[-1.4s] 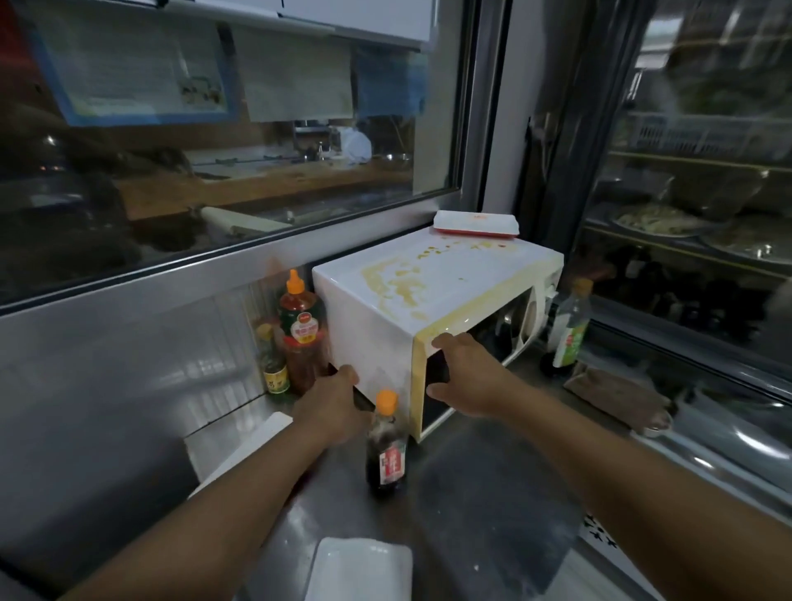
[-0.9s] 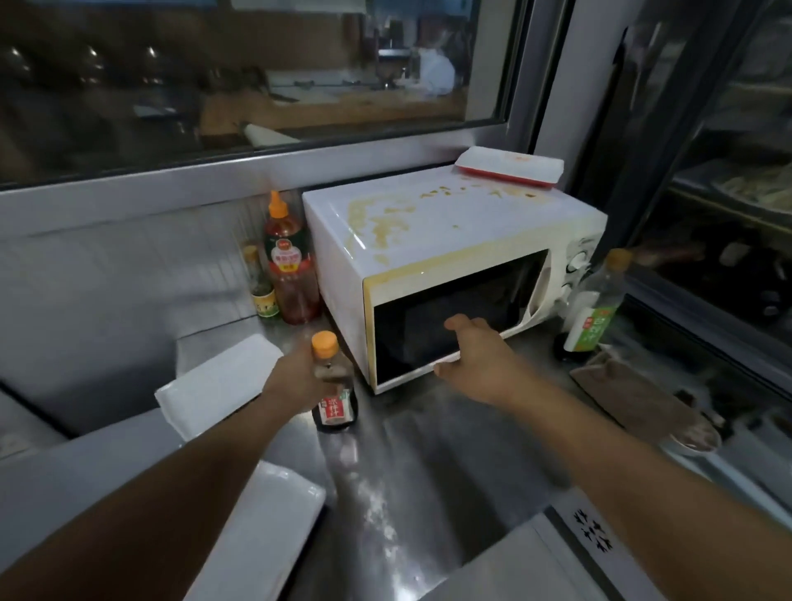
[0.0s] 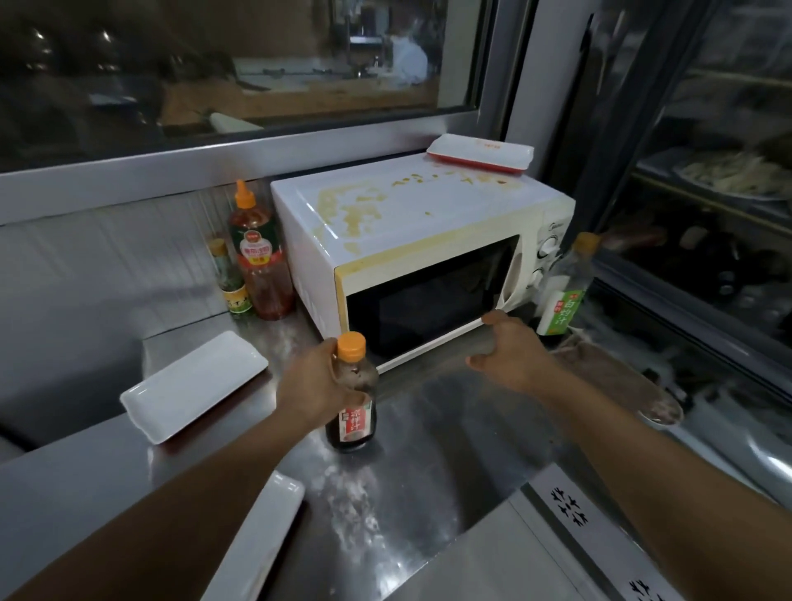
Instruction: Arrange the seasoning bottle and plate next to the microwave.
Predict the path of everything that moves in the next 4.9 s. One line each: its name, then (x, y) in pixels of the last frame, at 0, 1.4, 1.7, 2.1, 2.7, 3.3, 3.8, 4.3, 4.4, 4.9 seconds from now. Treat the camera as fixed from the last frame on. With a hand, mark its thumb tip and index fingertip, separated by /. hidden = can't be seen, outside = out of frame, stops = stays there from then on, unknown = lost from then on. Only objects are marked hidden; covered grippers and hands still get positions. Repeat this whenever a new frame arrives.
dark sauce bottle with orange cap and red label: (351, 394) (524, 314) (513, 319) (449, 359) outside outside outside (54, 311) (62, 303) (98, 308)
tall sauce bottle with green label: (563, 292) (563, 290) (560, 283) (525, 298) (356, 458) (136, 414) (152, 293) (160, 262) (158, 260) (163, 282)
left hand: (366, 400)/(348, 360) (534, 314)/(504, 289) (521, 317)/(487, 292) (459, 352)/(409, 318) outside outside (19, 363)/outside (76, 309)/(44, 278) (81, 304)/(55, 272) (114, 308)/(93, 279)
right hand: (465, 355)/(482, 316) (558, 303)/(559, 278) (549, 298)/(553, 273) (509, 313)/(514, 281) (331, 471)/(350, 394) (118, 420)/(145, 347) (150, 300)/(167, 261) (161, 270)/(178, 244) (162, 268)/(179, 242) (175, 293)/(179, 265)

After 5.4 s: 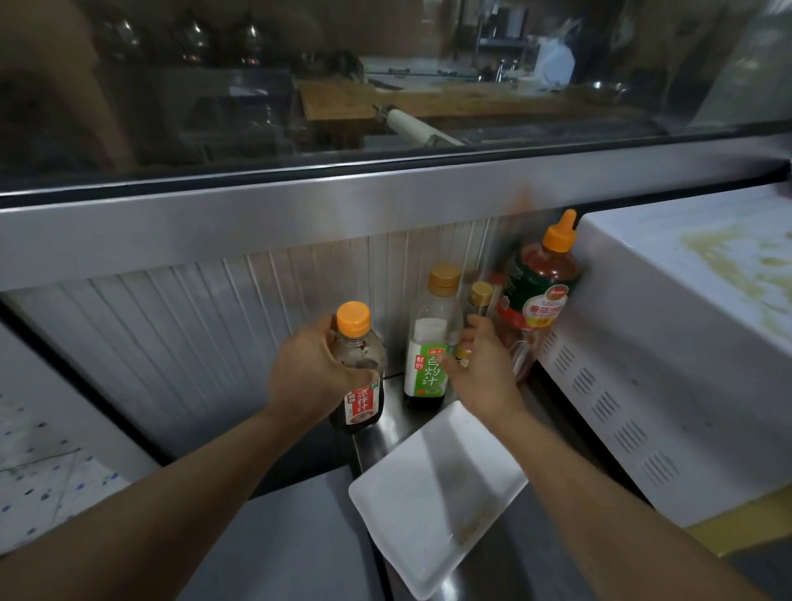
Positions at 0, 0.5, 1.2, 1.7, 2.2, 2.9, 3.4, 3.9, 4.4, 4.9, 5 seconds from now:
dark sauce bottle with orange cap and red label: (356, 369) (344, 366) (373, 356) (383, 352) (383, 343) stops
tall sauce bottle with green label: (432, 341) (432, 336) (440, 322) stops
left hand: (376, 373)/(353, 328) (362, 372)/(333, 334) (389, 362)/(364, 326) (398, 365)/(364, 332) (382, 384)/(361, 366) (393, 444)/(358, 401) (418, 600)/(361, 548) outside outside outside outside
right hand: (438, 355)/(458, 320) (401, 383)/(451, 369) (424, 378)/(460, 358) (461, 406)/(479, 369) (464, 418)/(487, 367) (493, 447)/(510, 382) (546, 568)/(541, 484) outside/(613, 590) outside outside outside

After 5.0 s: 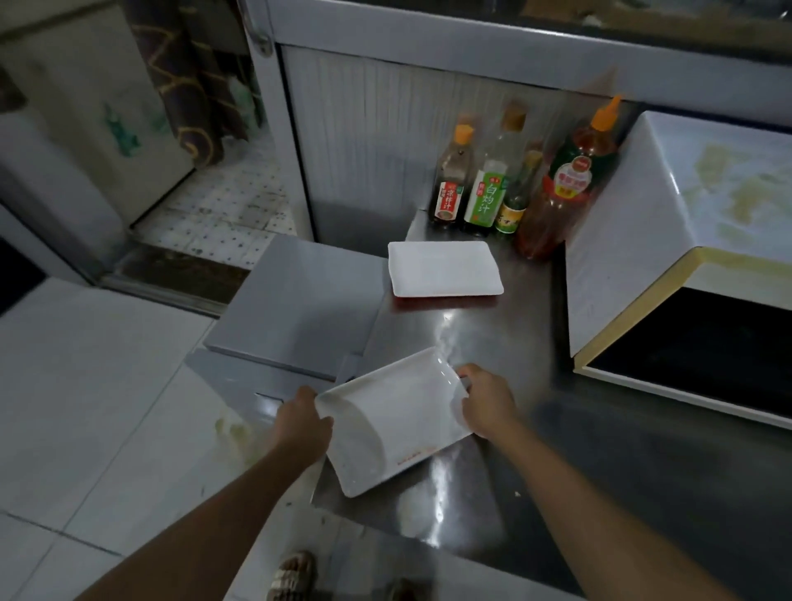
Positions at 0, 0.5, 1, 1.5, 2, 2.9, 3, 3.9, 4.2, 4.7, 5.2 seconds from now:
white rectangular plate with red underside: (395, 419) (415, 354) (443, 288) (439, 286) (451, 283) stops
white rectangular plate with red underside: outside outside outside outside outside outside outside outside outside outside (775, 173)
left hand: (326, 414)/(313, 400) (352, 327)/(342, 324) (387, 256)/(382, 254) (386, 255)/(383, 253) (393, 254)/(386, 239) (632, 148)/(637, 121) (690, 151)/(690, 126) outside outside outside (756, 153)/(731, 142)
right hand: (474, 396)/(454, 377) (499, 337)/(484, 318) (509, 274)/(504, 267) (500, 278)/(496, 266) (491, 269)/(500, 250) (754, 170)/outside outside outside outside outside outside

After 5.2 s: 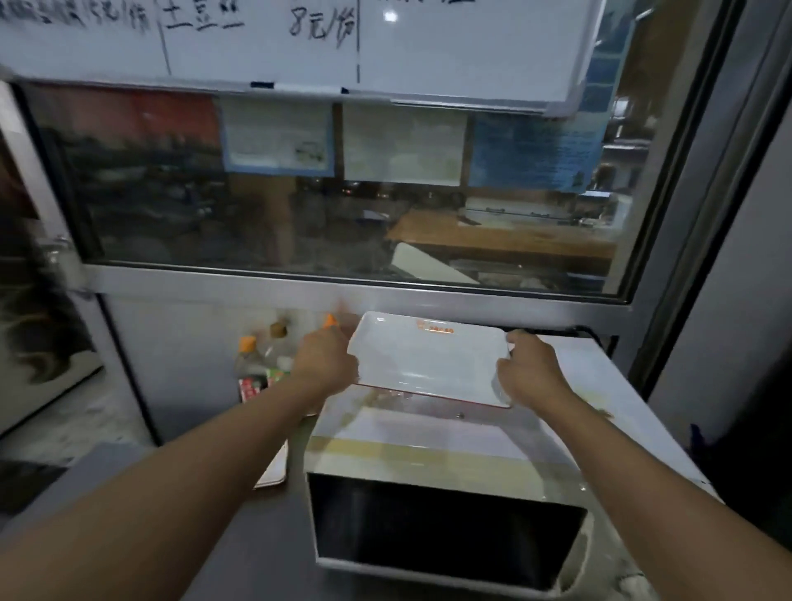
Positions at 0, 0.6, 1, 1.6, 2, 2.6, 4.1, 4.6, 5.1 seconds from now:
white rectangular plate with red underside: (273, 466) (273, 466) (273, 466) (273, 466) (273, 466) (273, 466) (243, 473) (235, 462) (235, 462)
white rectangular plate with red underside: (431, 358) (123, 476) (88, 478) (162, 445) (207, 445) (231, 455) (250, 438) stops
white rectangular plate with red underside: hidden (235, 490) (235, 490) (235, 490) (235, 490) (235, 490) (237, 473) (234, 467) (234, 467)
left hand: (347, 360)/(343, 352) outside outside (94, 475)/(83, 473) (152, 470)/(147, 464) (181, 479)/(171, 471) (198, 440)/(200, 436) (181, 429)/(183, 412) (145, 433)/(157, 406)
right hand: (508, 358)/(508, 345) (263, 427)/(254, 420) (213, 435)/(210, 417) (244, 425)/(241, 411) (275, 431)/(277, 421) (290, 442)/(292, 433) (297, 442)/(308, 433) (257, 444)/(277, 417) (212, 439)/(231, 399)

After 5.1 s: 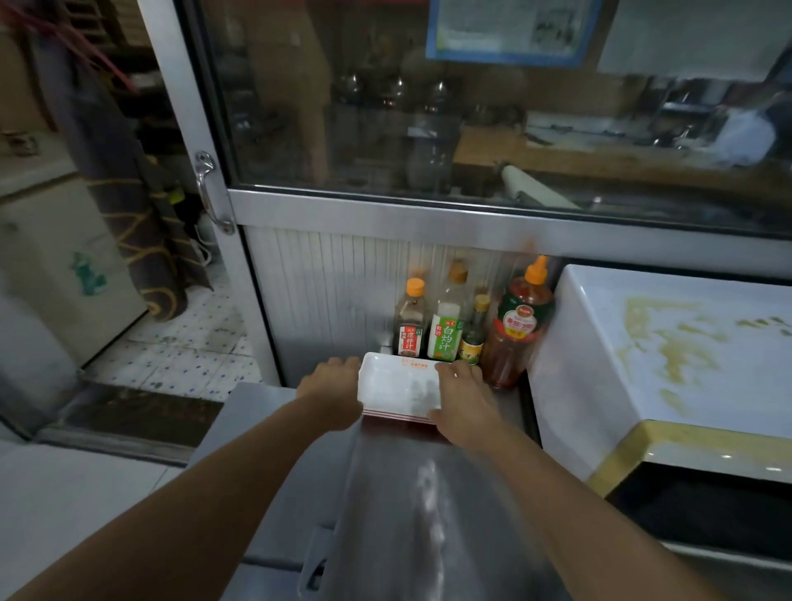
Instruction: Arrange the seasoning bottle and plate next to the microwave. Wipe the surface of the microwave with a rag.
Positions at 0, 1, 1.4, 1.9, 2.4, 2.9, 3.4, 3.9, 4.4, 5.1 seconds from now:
left hand: (358, 397)/(355, 365) outside/(641, 533) outside outside outside outside outside outside outside/(784, 346) (789, 388)/(759, 360)
right hand: (435, 404)/(440, 359) outside outside outside outside outside outside outside outside (761, 330)/(726, 305)

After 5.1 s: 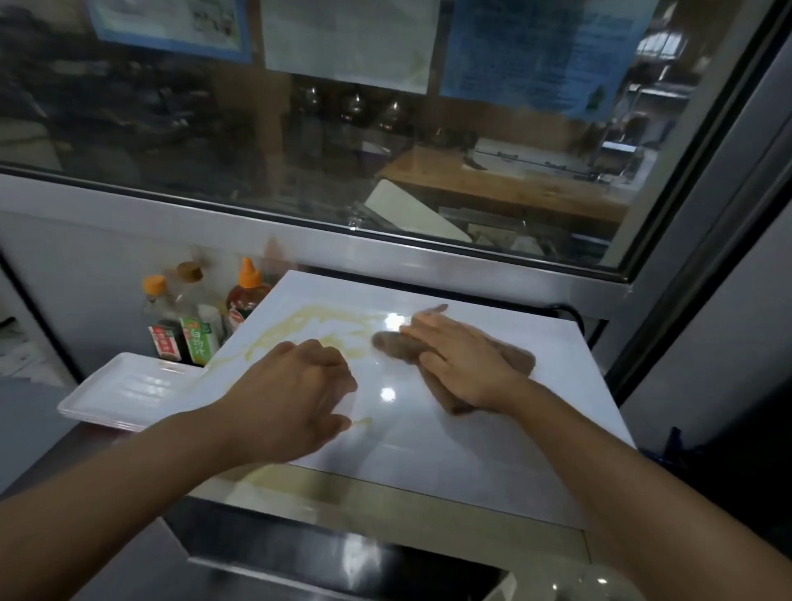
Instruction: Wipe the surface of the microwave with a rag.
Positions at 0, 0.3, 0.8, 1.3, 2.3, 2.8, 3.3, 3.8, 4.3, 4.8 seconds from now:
brown rag: (455, 359) (397, 341) (334, 348) (297, 336) (273, 362) (261, 454) (459, 461) (524, 452) (592, 485) (594, 527)
left hand: (358, 412)/(365, 380) (340, 413)/(353, 384) (259, 411)/(243, 324) (249, 420)/(244, 327) (170, 501)/(157, 381) (151, 515)/(148, 387) (240, 472)/(249, 397) (329, 448)/(325, 383) (432, 446)/(432, 399) (445, 455)/(444, 417)
right hand: (421, 350)/(401, 321) (362, 335)/(353, 311) (303, 342)/(295, 328) (274, 328)/(254, 309) (234, 360)/(217, 339) (211, 466)/(218, 386) (404, 429)/(418, 382) (477, 424)/(479, 381) (549, 458)/(545, 405) (547, 493)/(538, 424)

